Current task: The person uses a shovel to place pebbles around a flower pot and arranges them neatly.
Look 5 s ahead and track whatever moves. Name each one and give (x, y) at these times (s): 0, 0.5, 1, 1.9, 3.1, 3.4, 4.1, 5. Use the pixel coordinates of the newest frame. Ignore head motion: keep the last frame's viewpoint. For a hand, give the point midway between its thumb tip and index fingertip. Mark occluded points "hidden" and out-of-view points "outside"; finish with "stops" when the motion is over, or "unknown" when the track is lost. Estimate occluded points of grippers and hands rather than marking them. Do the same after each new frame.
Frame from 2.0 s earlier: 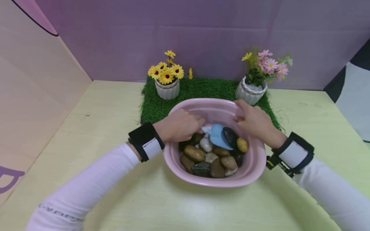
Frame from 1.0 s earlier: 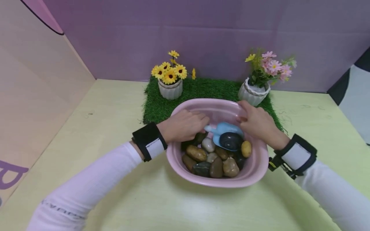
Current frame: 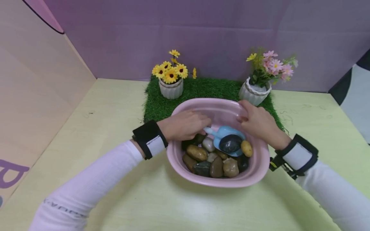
light blue toy shovel: (221, 136) (221, 136) (221, 138) (222, 148) (219, 133) (217, 130) (209, 121) (182, 96)
large black pebble: (231, 144) (231, 143) (231, 144) (233, 152) (231, 138) (229, 134) (221, 123) (192, 96)
yellow oval pebble: (247, 148) (246, 150) (246, 150) (249, 158) (249, 143) (250, 141) (241, 129) (210, 96)
left hand: (208, 133) (208, 131) (208, 137) (209, 146) (206, 131) (204, 129) (198, 119) (172, 99)

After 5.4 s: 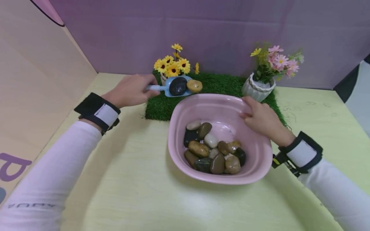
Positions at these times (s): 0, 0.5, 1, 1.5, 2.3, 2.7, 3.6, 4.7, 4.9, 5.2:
light blue toy shovel: (168, 88) (159, 92) (151, 94) (147, 98) (148, 98) (149, 97) (149, 99) (147, 95) (150, 82) (156, 84)
large black pebble: (178, 87) (168, 91) (159, 93) (155, 97) (156, 98) (158, 96) (159, 98) stops
yellow oval pebble: (195, 86) (183, 91) (174, 93) (169, 96) (169, 98) stops
left hand: (159, 92) (149, 95) (142, 97) (139, 102) (140, 104) (143, 100) (134, 99) (129, 92) (126, 79) (130, 80)

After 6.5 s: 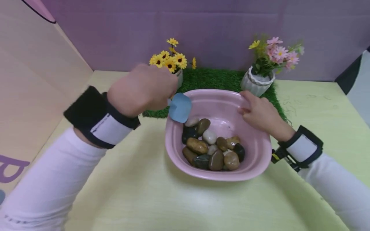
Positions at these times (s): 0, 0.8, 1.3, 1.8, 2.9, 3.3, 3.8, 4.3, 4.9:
light blue toy shovel: (179, 107) (185, 115) (191, 113) (195, 114) (205, 119) (210, 122) (211, 121) (213, 122) (216, 126)
pale beige pebble: (192, 121) (197, 120) (199, 119) (205, 119) (216, 119) (219, 120) (221, 120) (223, 119) (226, 122)
olive-brown oblong pebble: (202, 126) (204, 126) (206, 125) (208, 125) (223, 127) (230, 125) (231, 127) (232, 128) (233, 132)
left hand: (163, 100) (177, 104) (179, 104) (183, 108) (190, 123) (197, 128) (202, 125) stops

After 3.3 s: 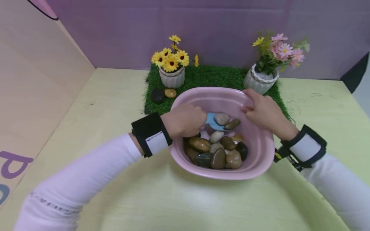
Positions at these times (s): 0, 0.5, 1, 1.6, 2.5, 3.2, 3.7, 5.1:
light blue toy shovel: (212, 120) (213, 120) (215, 120) (218, 124) (223, 128) (224, 127) (223, 123) (206, 89)
pale beige pebble: (221, 119) (223, 118) (225, 118) (228, 121) (236, 125) (237, 123) (237, 120) (219, 82)
olive-brown oblong pebble: (232, 124) (233, 125) (235, 126) (235, 131) (242, 137) (244, 135) (244, 131) (229, 90)
left hand: (199, 127) (204, 123) (204, 122) (205, 123) (210, 125) (210, 125) (209, 121) (193, 91)

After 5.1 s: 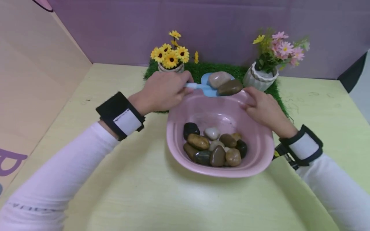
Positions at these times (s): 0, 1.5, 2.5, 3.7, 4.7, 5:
light blue toy shovel: (207, 87) (176, 81) (169, 89) (164, 90) (164, 88) (163, 87)
pale beige pebble: (220, 80) (186, 75) (178, 85) (173, 87) (173, 87) (175, 90)
olive-brown oblong pebble: (230, 87) (195, 79) (185, 86) (177, 92) hidden hidden
left hand: (194, 88) (166, 85) (158, 93) (152, 93) (148, 84) (147, 84)

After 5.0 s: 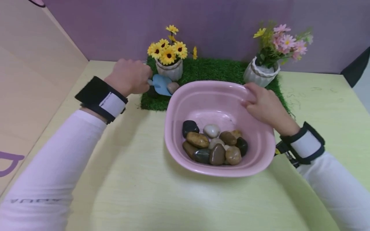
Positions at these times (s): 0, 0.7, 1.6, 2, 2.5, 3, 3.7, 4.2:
light blue toy shovel: (160, 84) (160, 84) (151, 76) (143, 71) (145, 67) (163, 83) (188, 105) (190, 107)
left hand: (144, 81) (142, 82) (127, 72) (111, 66) (118, 64) unknown

